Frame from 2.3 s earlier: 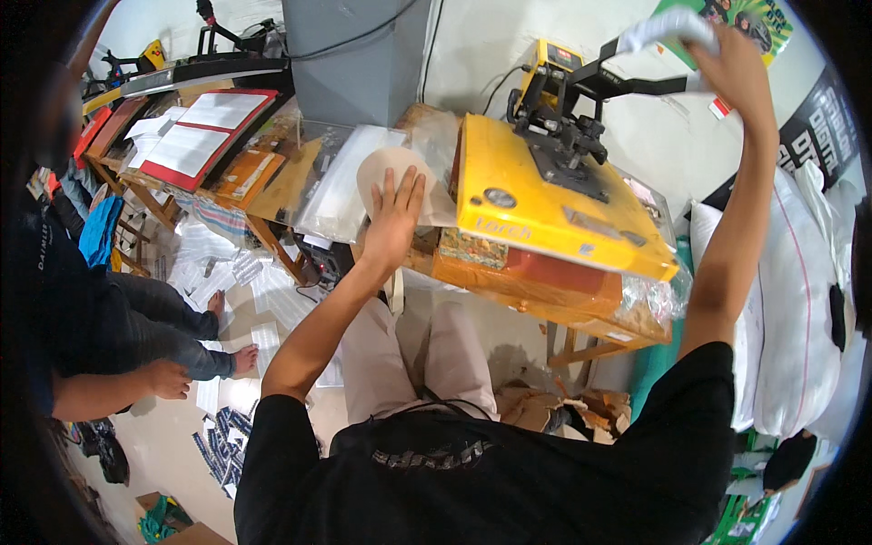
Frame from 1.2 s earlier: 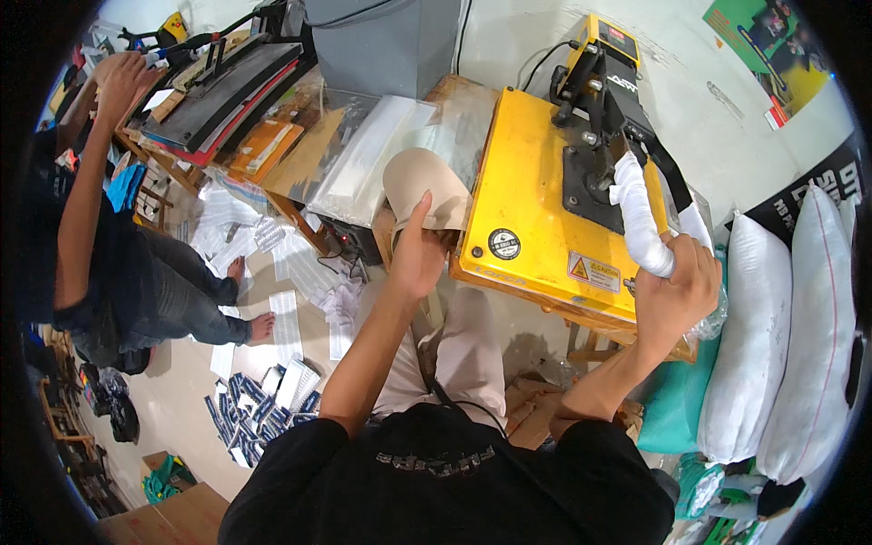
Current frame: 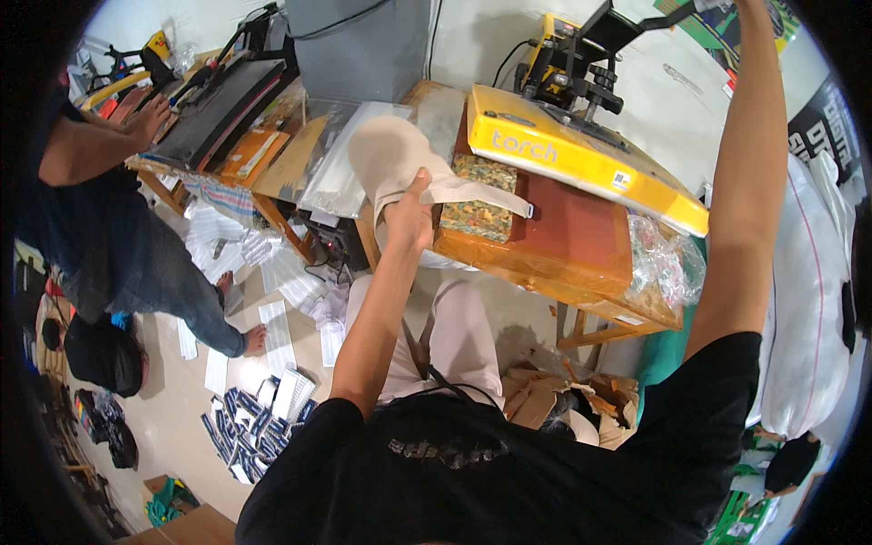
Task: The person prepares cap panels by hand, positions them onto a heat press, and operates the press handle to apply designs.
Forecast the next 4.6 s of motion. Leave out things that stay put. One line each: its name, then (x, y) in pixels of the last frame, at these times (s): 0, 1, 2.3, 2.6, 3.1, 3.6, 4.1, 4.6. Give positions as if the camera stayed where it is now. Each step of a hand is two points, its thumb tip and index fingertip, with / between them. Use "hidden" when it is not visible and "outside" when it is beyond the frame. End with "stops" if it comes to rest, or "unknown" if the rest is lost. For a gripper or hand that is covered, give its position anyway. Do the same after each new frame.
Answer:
small red and green transfer sticker: hidden hidden hidden hidden hidden (591, 204) (483, 202) (481, 197)
left hand: (424, 172)/(408, 162) (401, 176)/(394, 162) (405, 174)/(397, 160) (410, 174)/(400, 159) (413, 173)/(400, 156) (417, 174)/(401, 156) stops

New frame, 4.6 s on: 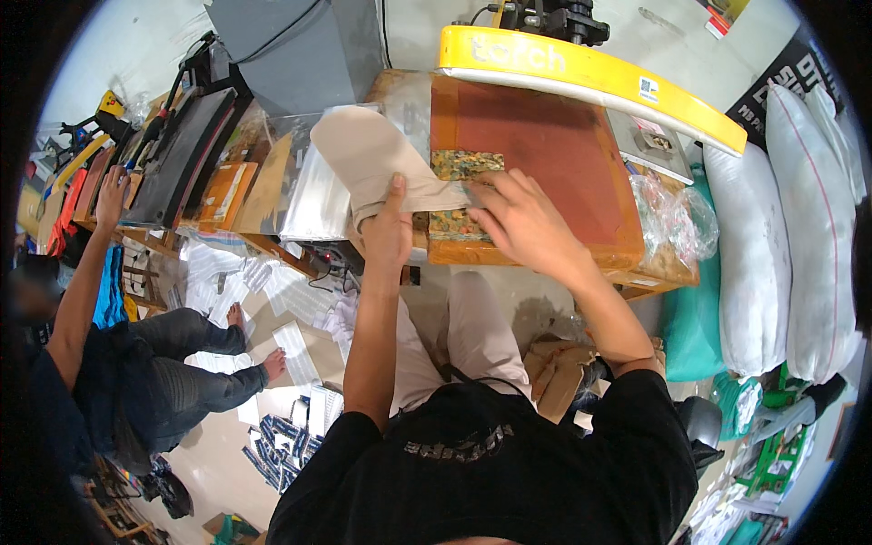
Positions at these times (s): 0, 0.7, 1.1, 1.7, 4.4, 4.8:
right hand: (478, 211)/(477, 189) (479, 225)/(470, 193) (484, 219)/(474, 190) (524, 222)/(535, 186) unknown

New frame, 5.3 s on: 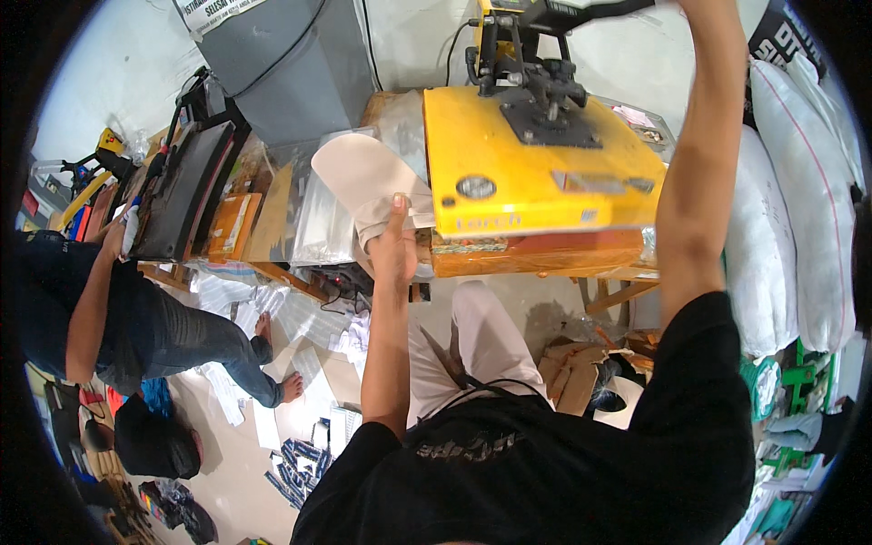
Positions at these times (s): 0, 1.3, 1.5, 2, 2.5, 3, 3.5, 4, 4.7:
beige visor cap: (372, 185) (382, 207) stops
yellow heat press lid with lever handle: (545, 161) (508, 182) (512, 172) (504, 192) (505, 192) (503, 186) (496, 185) stops
left hand: (402, 201)/(380, 182) (392, 281)/(399, 272) (435, 338)/(441, 339) (473, 402)/(461, 403) (486, 402)/(471, 405) stops
right hand: outside (578, 175)/(587, 182) (567, 172)/(586, 179) (553, 179)/(583, 191) (554, 182)/(582, 193) (558, 183)/(590, 198) (564, 186)/(594, 206) stops

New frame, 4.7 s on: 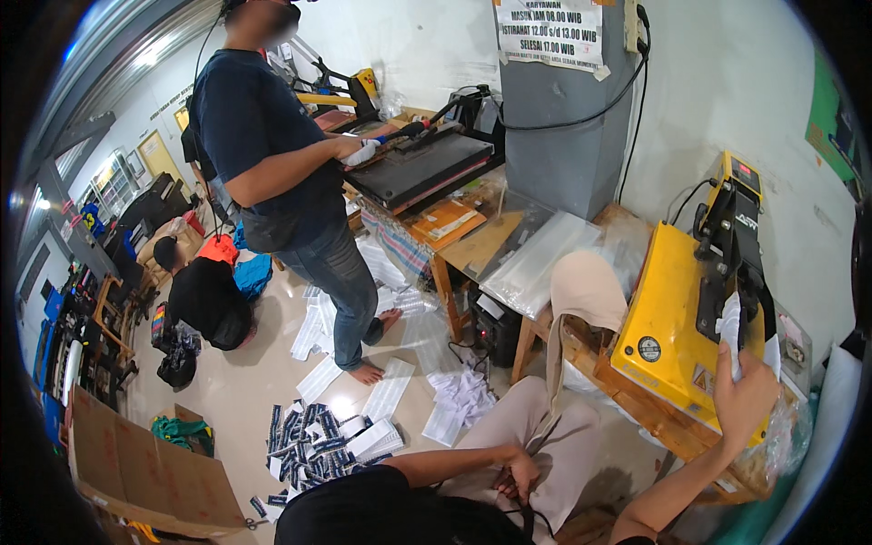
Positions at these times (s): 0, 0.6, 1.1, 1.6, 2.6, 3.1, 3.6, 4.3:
beige visor cap: (587, 292) (587, 292) (587, 292) (589, 294) (586, 266) (555, 264) (515, 346) (484, 427)
yellow heat press lid with lever handle: (681, 324) (678, 323) (683, 325) (695, 324) hidden hidden (769, 270) (769, 270)
small red and green transfer sticker: hidden hidden hidden hidden (633, 319) (575, 330) (439, 326) (476, 365)
left hand: (522, 505)/(506, 497) (522, 506)/(504, 498) (550, 423)/(551, 425) (590, 312)/(598, 312) (581, 267)/(578, 256) (551, 259)/(557, 253) (513, 393)/(522, 383) (477, 392)/(495, 375)
right hand: (730, 343)/(742, 378) (726, 343)/(738, 375) (726, 343)/(738, 375) (757, 354)/(746, 373) unknown

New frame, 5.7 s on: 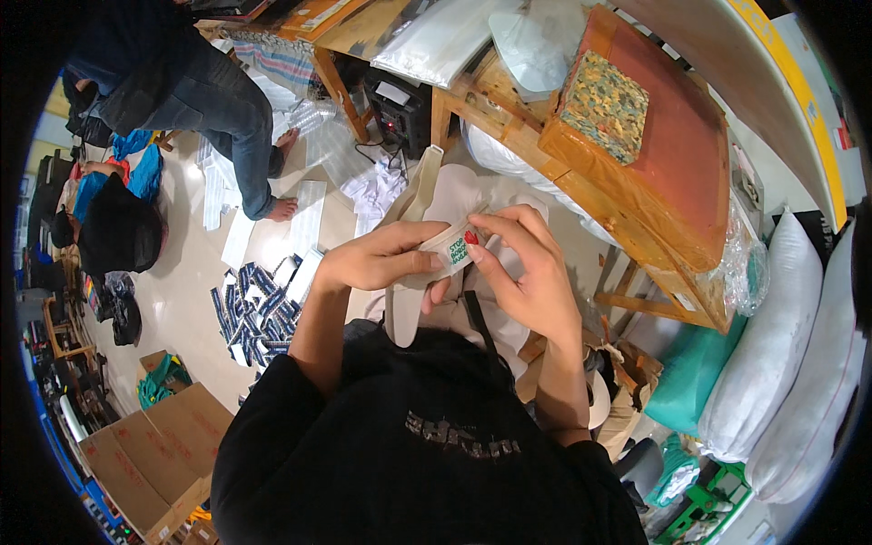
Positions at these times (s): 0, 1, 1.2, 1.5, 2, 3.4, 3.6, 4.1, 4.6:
beige visor cap: (416, 266) (409, 252) (418, 244) (453, 165) (541, 68) (506, 64) (506, 65) (499, 98) (499, 98)
yellow heat press lid with lever handle: (763, 95) (763, 95) (763, 95) (763, 95) (763, 95) (687, 105) (678, 109) (693, 160) (688, 169)
small red and green transfer sticker: (462, 247) (457, 239) (468, 239) (554, 174) (617, 110) hidden hidden hidden hidden
left hand: (443, 260)/(463, 264) (428, 250)/(454, 254) (439, 238)/(457, 248) (455, 160)/(454, 151) (557, 82)/(539, 75) (540, 86)/(525, 87) (536, 87)/(519, 90) (510, 53)/(503, 37) (444, 184)/(459, 184)
right hand: (479, 254)/(481, 222) (516, 232)/(516, 216) (509, 225)/(506, 218) (603, 172)/(601, 176) (688, 151)/(688, 149) (816, 129)/(806, 145) (767, 165)/(752, 189) (707, 158)/(710, 176) (721, 153)/(707, 176)

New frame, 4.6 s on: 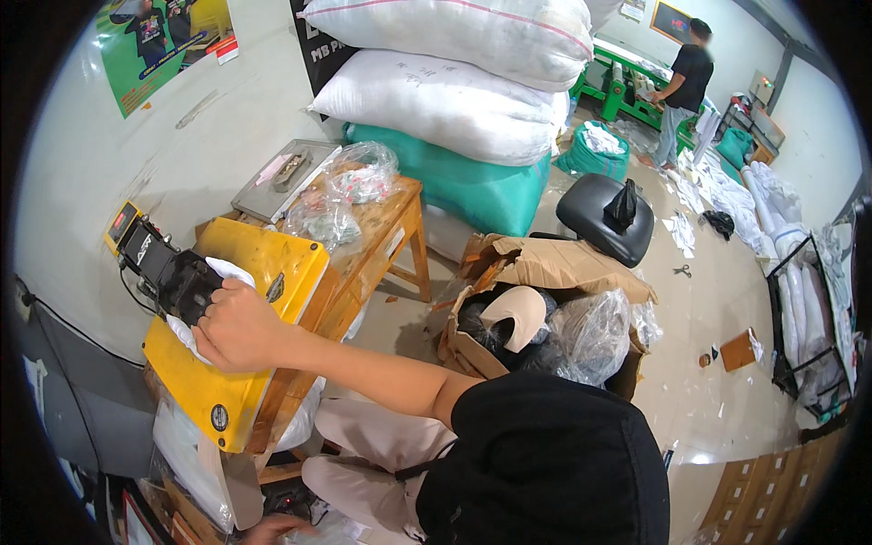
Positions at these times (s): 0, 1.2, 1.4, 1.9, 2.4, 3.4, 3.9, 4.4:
beige visor cap: (237, 486) (237, 486) (237, 486) (237, 486) (237, 486) (210, 481) (181, 517) (176, 532)
yellow heat press lid with lever handle: (238, 327) (236, 335) (237, 336) (233, 336) (201, 362) (192, 350) (150, 383) (90, 439)
left hand: (293, 533)/(294, 517) (376, 456)/(394, 474) (377, 455)/(395, 473) (378, 456)/(397, 472) (322, 468)/(319, 462) (213, 463)/(206, 453) (189, 512)/(181, 493) (189, 539)/(177, 515)
right hand: (203, 334)/(227, 339) (182, 352)/(226, 341) (184, 353)/(226, 341) (182, 352)/(228, 340) (191, 332)/(225, 322) (113, 156)/(120, 144) unknown

